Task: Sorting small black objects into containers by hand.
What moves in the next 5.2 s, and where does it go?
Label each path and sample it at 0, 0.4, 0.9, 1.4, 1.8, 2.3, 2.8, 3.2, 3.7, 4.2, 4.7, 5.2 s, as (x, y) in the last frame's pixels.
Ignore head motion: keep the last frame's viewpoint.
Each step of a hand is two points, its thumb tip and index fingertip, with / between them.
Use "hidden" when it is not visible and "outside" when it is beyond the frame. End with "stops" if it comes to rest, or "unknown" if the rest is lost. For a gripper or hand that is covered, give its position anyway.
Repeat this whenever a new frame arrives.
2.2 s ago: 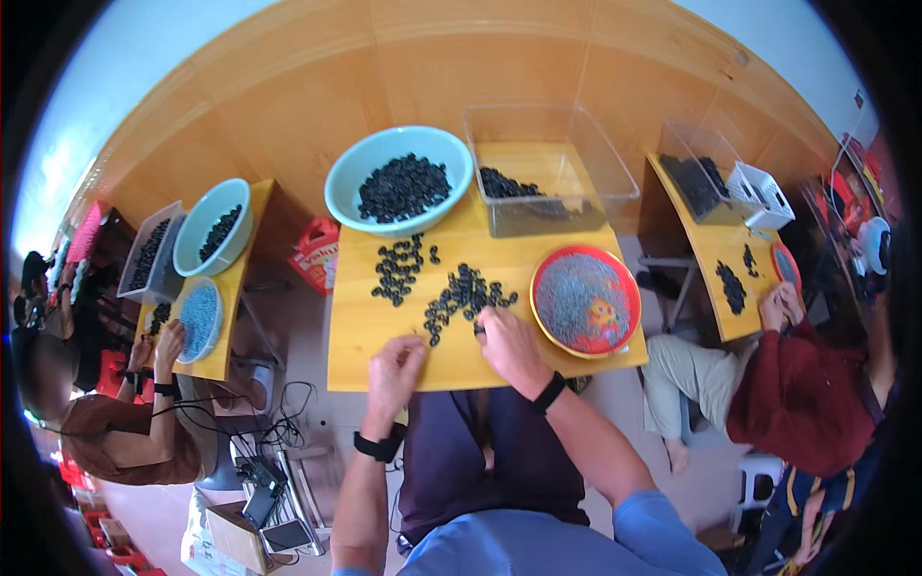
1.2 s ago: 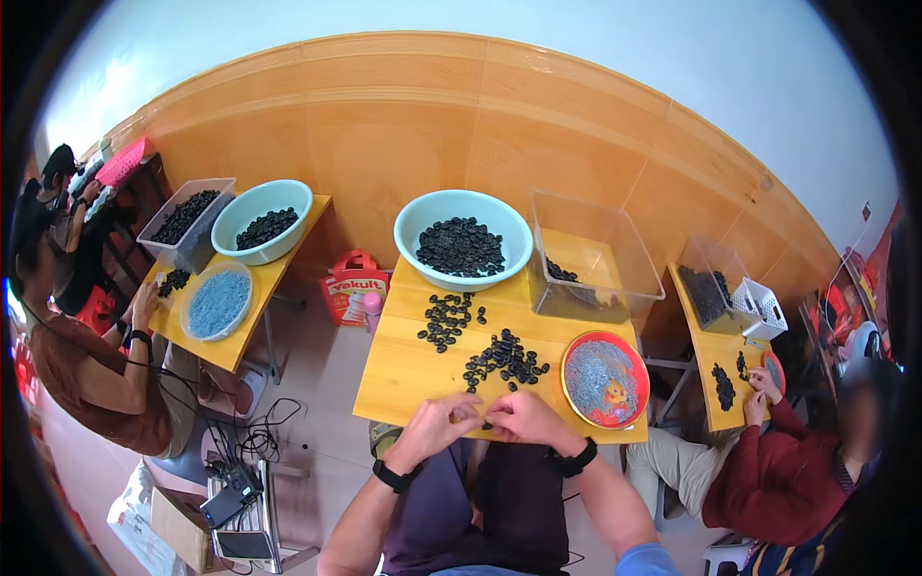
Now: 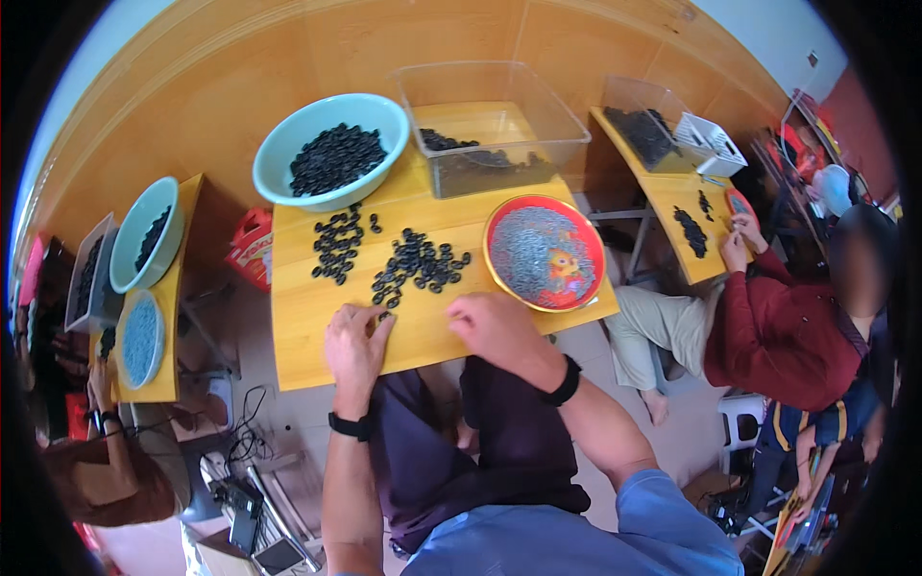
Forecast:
tiny metal spring: hidden hidden hidden hidden hidden hidden hidden hidden hidden hidden (553, 272) (441, 311)
left hand: (391, 322)/(382, 314) (393, 319)/(387, 304) (393, 320)/(388, 305) (384, 317)/(380, 303) (382, 315)/(377, 307) (416, 322)/(418, 311) (413, 313)/(414, 308) (422, 319)/(422, 313) stops
right hand: (457, 323)/(453, 316) (435, 313)/(407, 288) (422, 305)/(415, 300) (436, 294)/(429, 285) (432, 301)/(431, 296) (426, 312)/(427, 313) (582, 265)/(578, 266) (581, 276)/(577, 275) (577, 276)/(573, 276) (571, 247)/(564, 246) (556, 274)/(555, 277) (446, 312)/(445, 309)

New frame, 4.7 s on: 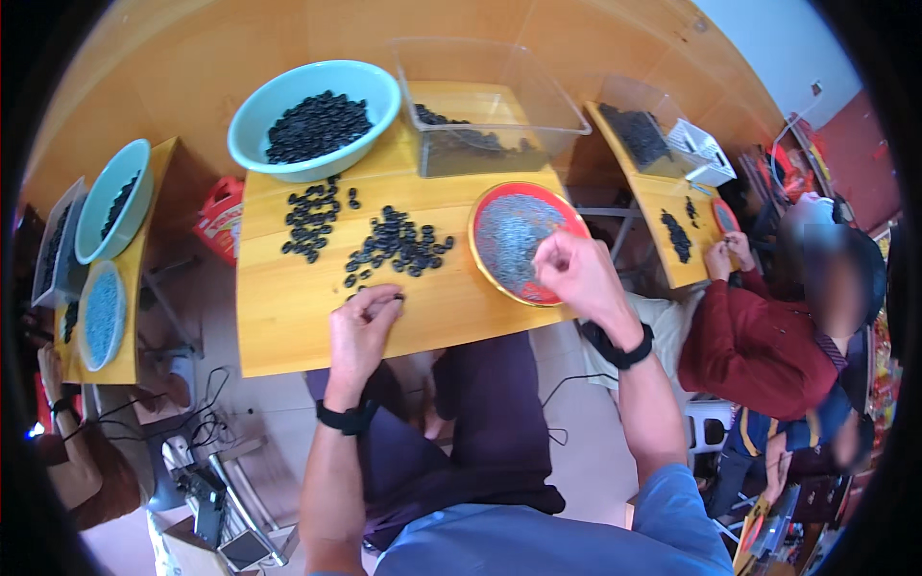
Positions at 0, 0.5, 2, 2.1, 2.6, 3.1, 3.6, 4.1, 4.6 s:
black oval plastic shell: hidden (412, 272) (412, 272) (412, 272) (412, 272) (416, 282) (416, 296) stops
tiny metal spring: (536, 265) (414, 299) (404, 301) (405, 300) (404, 300) hidden hidden hidden hidden
right hand: (539, 267)/(537, 270) (419, 301)/(418, 297) (412, 304)/(412, 297) (413, 304)/(414, 295) (412, 303)/(411, 299) (418, 286)/(417, 273) (421, 301)/(423, 291) (417, 307)/(411, 294) (417, 301)/(409, 291)

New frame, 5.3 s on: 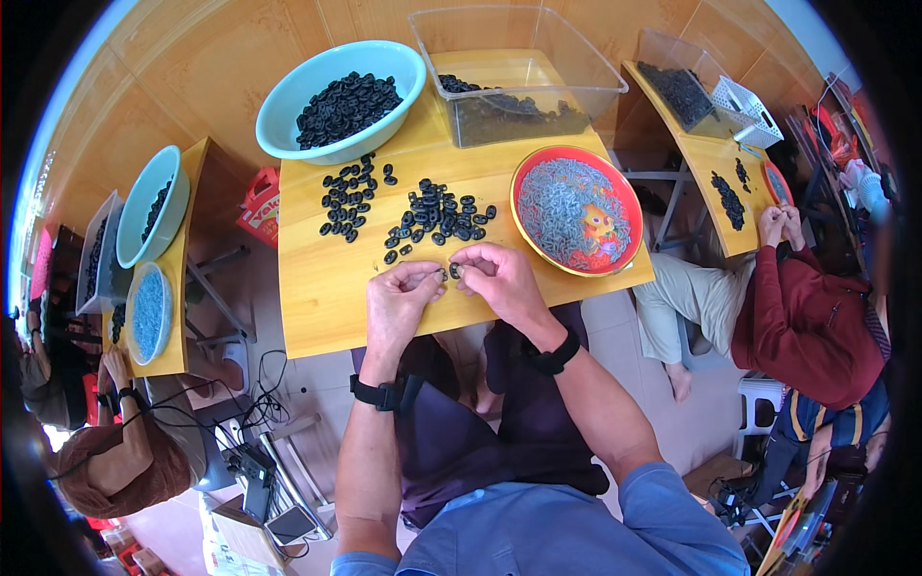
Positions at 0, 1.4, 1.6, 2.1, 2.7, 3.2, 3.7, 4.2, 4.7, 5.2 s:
small black plastic plunger: (442, 274) (442, 273) (442, 273) (444, 277) (450, 289) (453, 294) (452, 292) hidden hidden hidden
black oval plastic shell: (454, 271) (448, 268) (448, 268) (447, 273) (453, 286) (455, 292) (453, 290) hidden hidden hidden
left hand: (438, 274)/(437, 268) (438, 271)/(438, 266) (438, 270)/(437, 267) (442, 280)/(439, 265) (459, 296)/(448, 278) (464, 302)/(454, 286) (462, 297)/(454, 284) (396, 266)/(384, 255) (379, 267)/(369, 255) (403, 268)/(399, 260)
right hand: (466, 272)/(455, 262) (457, 269)/(453, 263) (456, 270)/(452, 262) (459, 268)/(453, 264) (458, 279)/(461, 273) (460, 287)/(463, 282) (458, 287)/(462, 282) (445, 141)/(440, 134) (423, 252)/(417, 242) (430, 268)/(427, 256)

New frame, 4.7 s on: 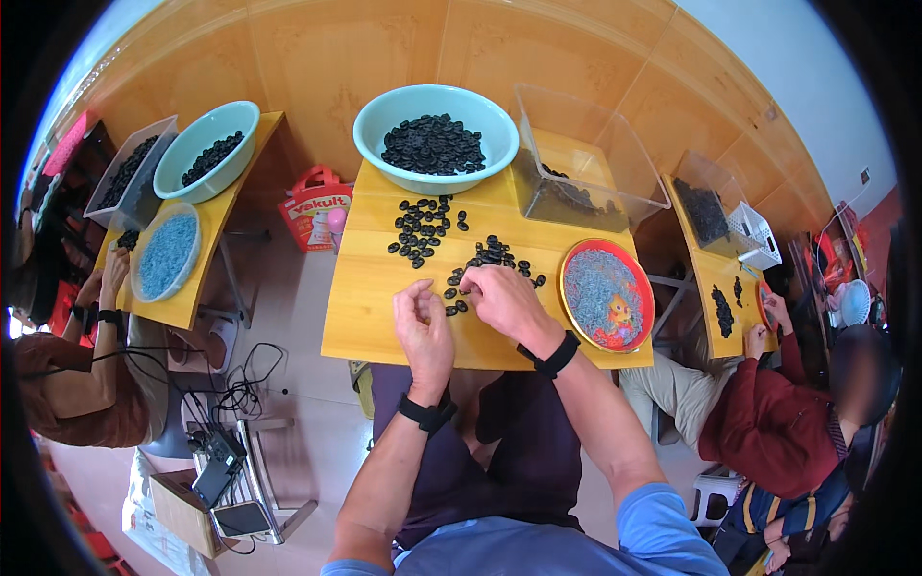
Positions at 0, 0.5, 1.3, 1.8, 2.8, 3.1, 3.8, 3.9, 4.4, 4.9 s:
tiny metal spring: hidden hidden hidden hidden (508, 318) (505, 339) (515, 348) stops
left hand: (434, 296)/(428, 283) (456, 304)/(454, 295) (464, 316)/(464, 307) (463, 316)/(465, 307) (467, 318)/(468, 307) (465, 304)/(469, 291) (447, 270)/(451, 256) (476, 282)/(481, 275) (490, 295)/(495, 288) (488, 294)/(494, 284)
right hand: (474, 295)/(470, 284) (477, 310)/(477, 299) (624, 316)/(624, 315) (618, 328)/(614, 327) (513, 323)/(511, 316) (509, 342)/(510, 339) (521, 353)/(520, 348) stops

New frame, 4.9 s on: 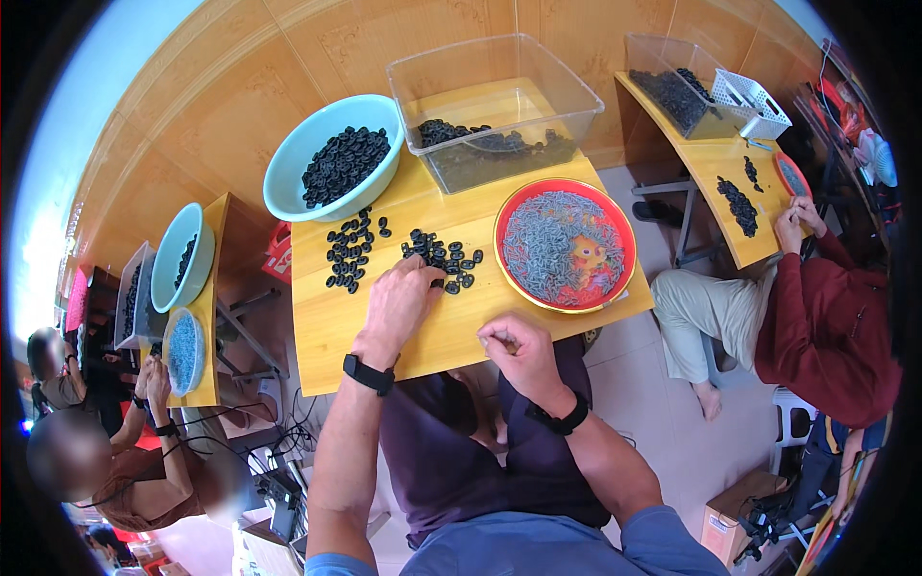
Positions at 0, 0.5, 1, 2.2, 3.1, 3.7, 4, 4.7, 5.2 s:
small black plastic plunger: hidden (443, 300) (447, 323) (440, 322) (445, 326) stops
tiny metal spring: (481, 337) (481, 337) (453, 325) stops
left hand: (436, 291)/(439, 278) (442, 308)/(438, 303) (439, 328)/(442, 319) (439, 326)/(441, 317) (445, 331)/(446, 320) stops
right hand: (486, 339)/(485, 337) (488, 338)/(486, 335) (460, 331)/(455, 322) (458, 323)/(454, 314) (458, 327)/(460, 319) stops

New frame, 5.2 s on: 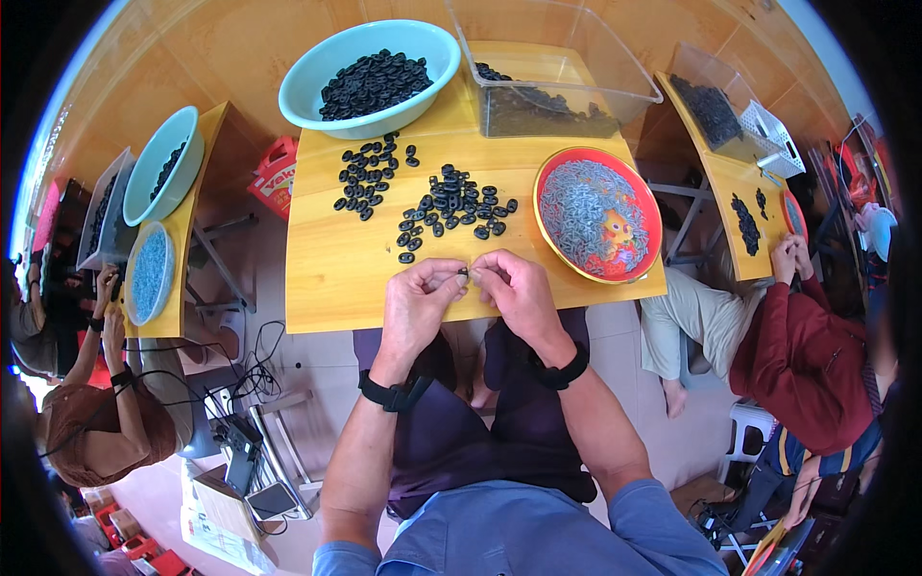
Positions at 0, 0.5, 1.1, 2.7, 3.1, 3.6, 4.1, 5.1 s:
small black plastic plunger: (464, 272) (466, 272) (462, 269) (387, 276) (388, 271) (422, 256) (426, 258) (439, 266)
black oval plastic shell: hidden hidden hidden hidden (419, 260) (440, 265) (441, 265) (449, 267)
left hand: (462, 276)/(463, 267) (459, 277)/(456, 265) (459, 274)/(459, 264) (393, 285)/(389, 273) (385, 277)/(384, 266) (420, 262)/(416, 249) (423, 265)/(421, 252) (432, 273)/(433, 259)
right hand: (477, 272)/(476, 272) (475, 272)/(473, 273) (478, 274)/(475, 270) (448, 272)/(446, 258) (427, 265)/(425, 252) (444, 271)/(440, 261) (451, 269)/(444, 257) (457, 270)/(447, 257)

